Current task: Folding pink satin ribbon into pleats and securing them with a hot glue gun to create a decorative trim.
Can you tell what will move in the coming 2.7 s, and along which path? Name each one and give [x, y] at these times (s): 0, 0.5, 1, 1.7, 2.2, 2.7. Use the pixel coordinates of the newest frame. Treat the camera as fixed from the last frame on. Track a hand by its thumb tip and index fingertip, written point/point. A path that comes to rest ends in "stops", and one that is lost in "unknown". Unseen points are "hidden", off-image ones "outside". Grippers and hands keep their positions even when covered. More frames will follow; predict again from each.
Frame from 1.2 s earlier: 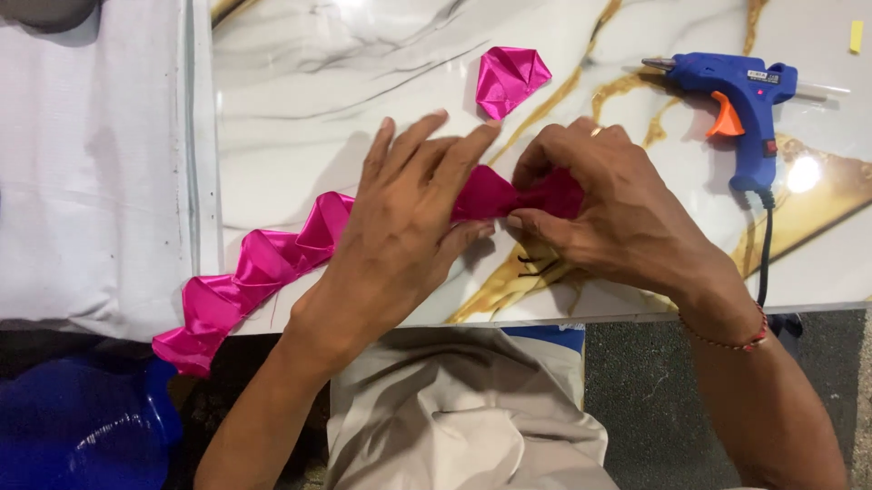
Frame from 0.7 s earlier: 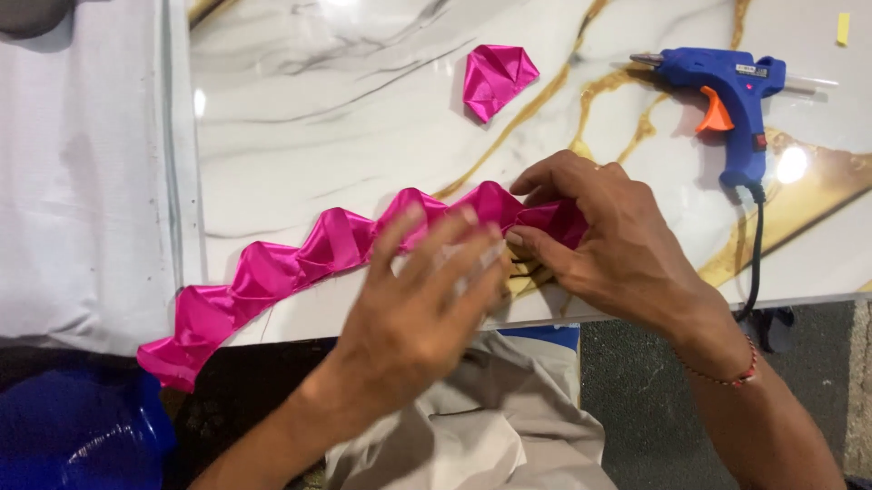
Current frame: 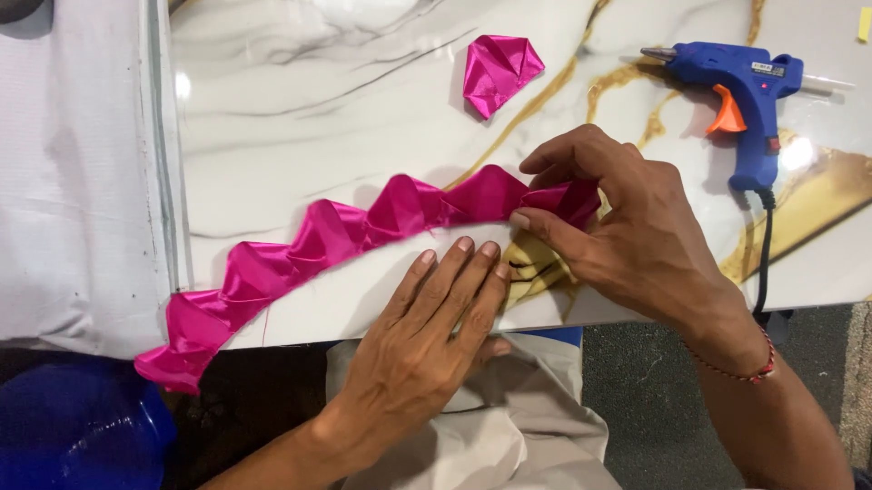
long pink pleated satin ribbon trim: [357, 229] [353, 226] [342, 234] [334, 230] stops
left hand: [515, 341]/[505, 264] [474, 303]/[502, 263] [530, 361]/[492, 250] [491, 275]/[474, 188] [489, 266]/[476, 182] [484, 267]/[475, 186]
right hand: [513, 218]/[528, 177] [517, 197]/[529, 162] [516, 200]/[520, 171] [544, 205]/[497, 196] [525, 205]/[496, 164] [573, 169]/[518, 145]

